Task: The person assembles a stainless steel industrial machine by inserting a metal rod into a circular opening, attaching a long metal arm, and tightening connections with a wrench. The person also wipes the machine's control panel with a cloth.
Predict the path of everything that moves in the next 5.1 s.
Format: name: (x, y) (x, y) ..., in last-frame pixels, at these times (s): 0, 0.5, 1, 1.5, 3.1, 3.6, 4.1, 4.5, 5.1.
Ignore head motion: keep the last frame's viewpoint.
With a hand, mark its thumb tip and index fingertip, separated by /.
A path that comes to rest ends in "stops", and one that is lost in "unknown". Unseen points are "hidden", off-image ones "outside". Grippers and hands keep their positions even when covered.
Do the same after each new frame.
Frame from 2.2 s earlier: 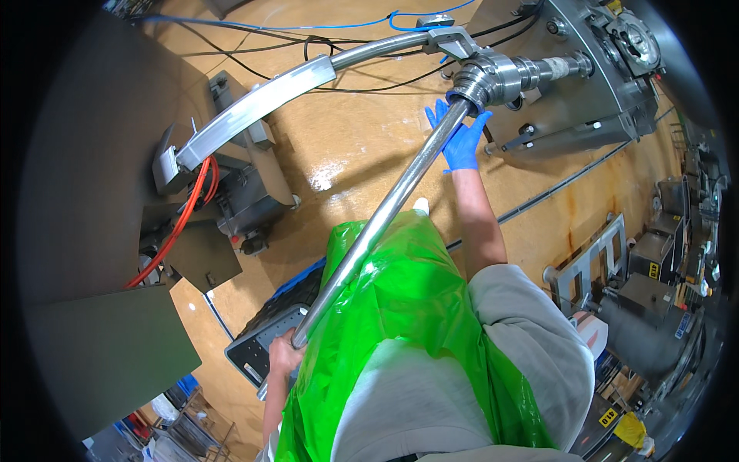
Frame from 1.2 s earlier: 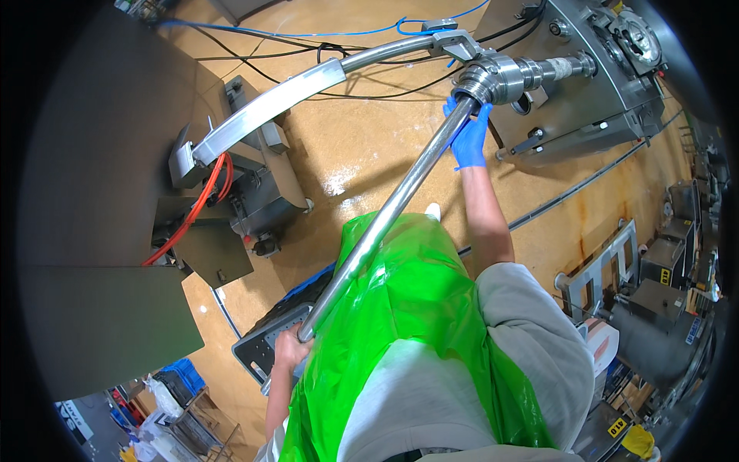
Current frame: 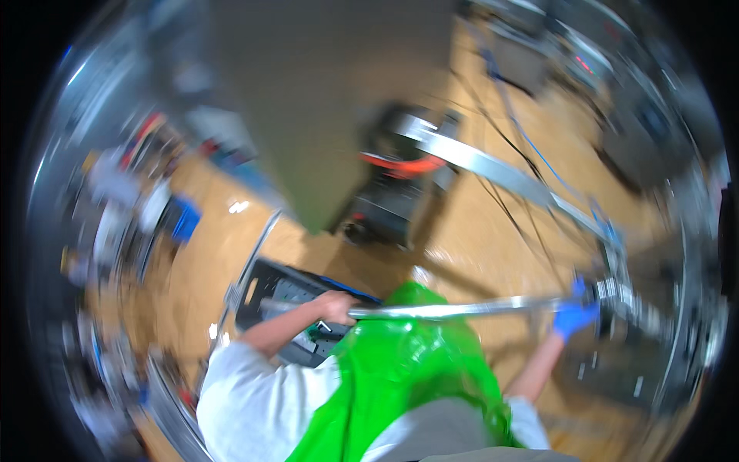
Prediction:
long stainless steel tube: (433, 311) (437, 299) (423, 308) (444, 304) (426, 301) (427, 274) (396, 261) stops
white plastic collar: hidden (349, 312) (349, 312) (349, 312) (349, 312) (349, 312) (349, 312) (347, 311) (373, 299)
steel coupling nut: (587, 293) (611, 287) (598, 304) (595, 297) (595, 295) (600, 289) hidden hidden hidden
left hand: (352, 324)/(357, 307) (365, 316)/(371, 299) (358, 317)/(360, 298) (350, 318)/(351, 300) (336, 322)/(344, 304) (366, 336)/(362, 313) (327, 386)/(316, 374) (312, 380)/(305, 373) (318, 416)/(314, 412)
right hand: (592, 292)/(593, 280) (609, 292)/(601, 281) (599, 306)/(590, 287) (594, 311)/(583, 285) (604, 293)/(594, 285) (604, 280)/(595, 273) (460, 314)/(458, 313) (349, 332)/(352, 321) (364, 325)/(370, 313)

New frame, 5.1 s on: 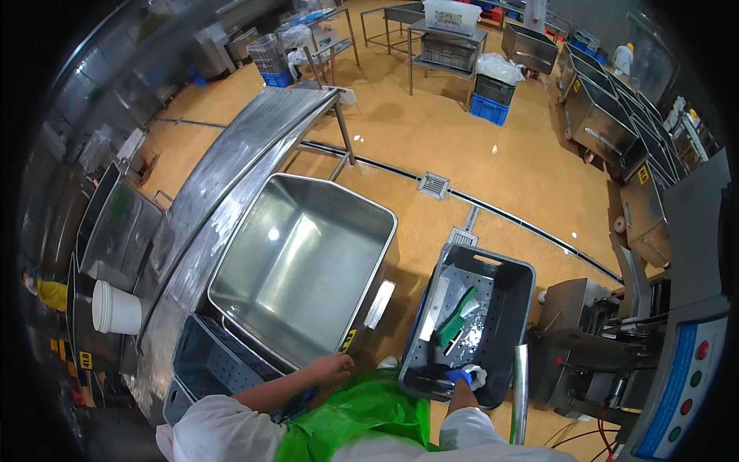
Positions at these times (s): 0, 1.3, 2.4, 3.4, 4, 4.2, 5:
long stainless steel tube: (520, 404) outside outside outside outside outside outside
white plastic collar: (472, 377) (444, 362) (522, 359) (518, 372) (542, 360) (558, 355) (584, 364)
left hand: (349, 375)/(351, 366) (439, 349)/(451, 355) (529, 360)/(523, 335) (518, 371)/(500, 345) (549, 361)/(528, 337) (565, 354)/(545, 334) (593, 361)/(571, 347)
right hand: (446, 374)/(456, 375) (488, 386)/(531, 362) (509, 405)/(521, 412) (504, 410)/(519, 411) (529, 413)/(538, 415) (544, 407)/(554, 408) (563, 411)/(572, 412)

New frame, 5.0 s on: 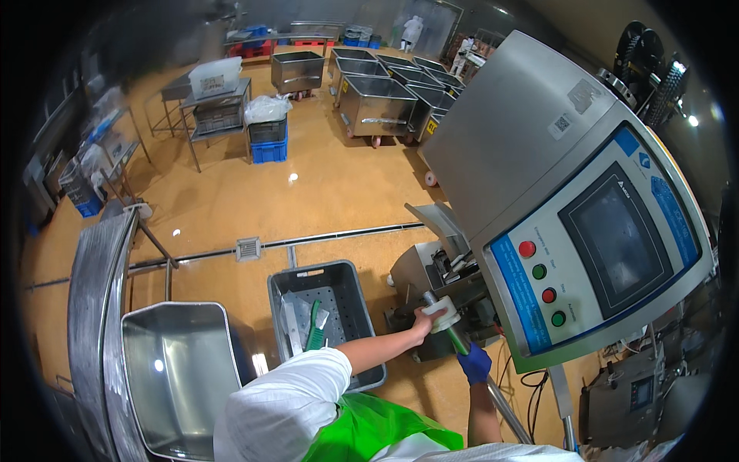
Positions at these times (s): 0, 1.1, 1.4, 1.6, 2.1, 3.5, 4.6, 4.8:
white plastic collar: (441, 314) (447, 309) (455, 308) stops
left hand: (446, 307)/(423, 308) (451, 304)/(431, 304) (459, 300)/(438, 300) stops

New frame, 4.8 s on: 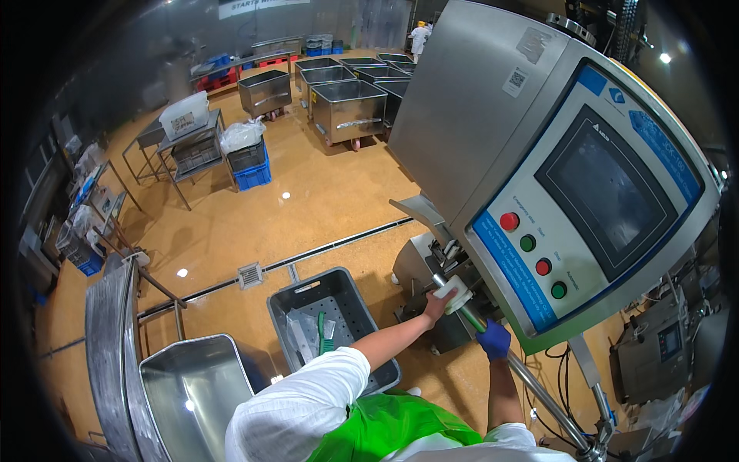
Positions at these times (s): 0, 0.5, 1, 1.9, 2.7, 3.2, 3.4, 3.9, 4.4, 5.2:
long stainless steel tube: (516, 366) (516, 368) (518, 367) (525, 371) (491, 325) (502, 307) (505, 306) (511, 297) (511, 298) (542, 348)
white plastic collar: (454, 295) (454, 295) (455, 295) (458, 294) (469, 290) (480, 270) (480, 261) (487, 257) (487, 260) hidden
left hand: (456, 289)/(436, 292) (456, 288)/(437, 292) (456, 289)/(438, 291) (458, 287)/(440, 287) (464, 281)/(444, 284) (479, 263)/(453, 273) (477, 254)/(454, 268) (486, 252)/(460, 262) (445, 325)/(433, 320) (377, 359)/(374, 363)
right hand: (478, 331)/(485, 323) (478, 332)/(486, 324) (479, 332)/(487, 324) (481, 330)/(491, 322) (487, 326)/(494, 324) (499, 315)/(507, 311) (501, 314)/(509, 311) (506, 305)/(515, 298) (521, 303)/(532, 297) (511, 304)/(521, 298)

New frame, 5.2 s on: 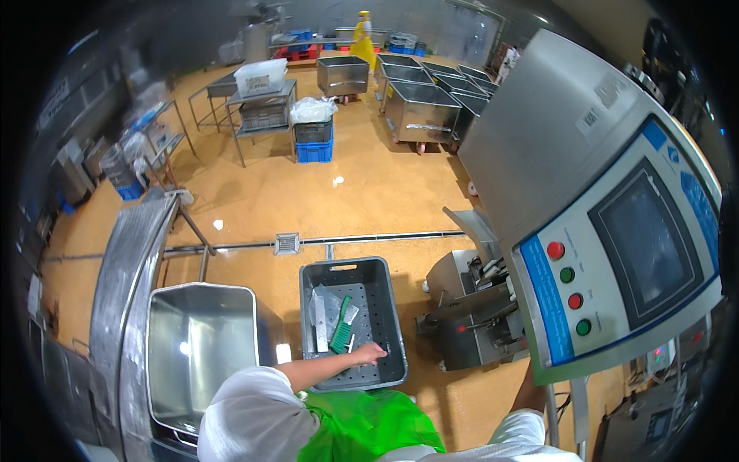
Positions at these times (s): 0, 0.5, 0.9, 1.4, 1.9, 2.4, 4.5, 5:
long stainless steel tube: (546, 389) (553, 428) (553, 428) (553, 428) (545, 419) (537, 408) stops
left hand: (388, 354)/(384, 358) (403, 358)/(393, 361) (449, 377)/(447, 373) (536, 430)/(537, 426) (542, 447)/(558, 433) outside outside outside
right hand: (529, 338)/(541, 335) (502, 440)/(501, 444) outside outside stops

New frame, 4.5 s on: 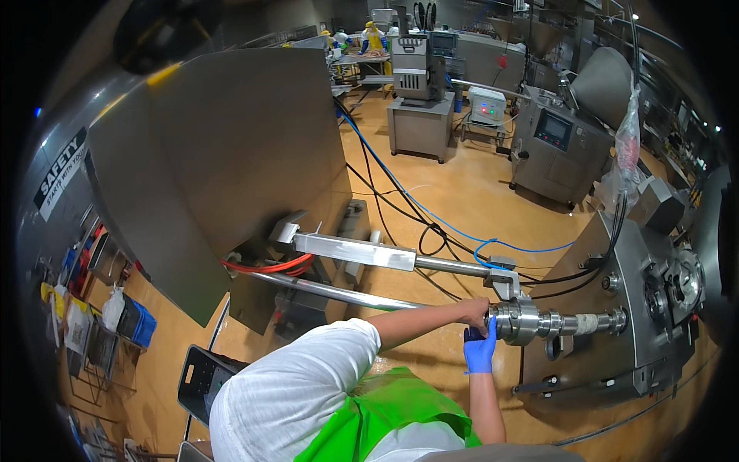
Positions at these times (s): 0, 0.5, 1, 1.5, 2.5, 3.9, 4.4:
long stainless steel tube: (352, 297) (353, 296) (351, 298) (351, 297) (349, 296) (353, 300) (369, 290)
left hand: (481, 337)/(485, 308) (477, 323)/(472, 303) (403, 318)/(397, 309) (402, 316)/(398, 308) (401, 317)/(397, 308) (399, 319)/(396, 309) (398, 312)/(397, 297)
right hand: (494, 320)/(484, 314) (498, 319)/(486, 315) (494, 314)/(484, 316) (493, 317)/(487, 312) (494, 320)/(483, 314) (492, 319)/(488, 313) (488, 358)/(486, 350)

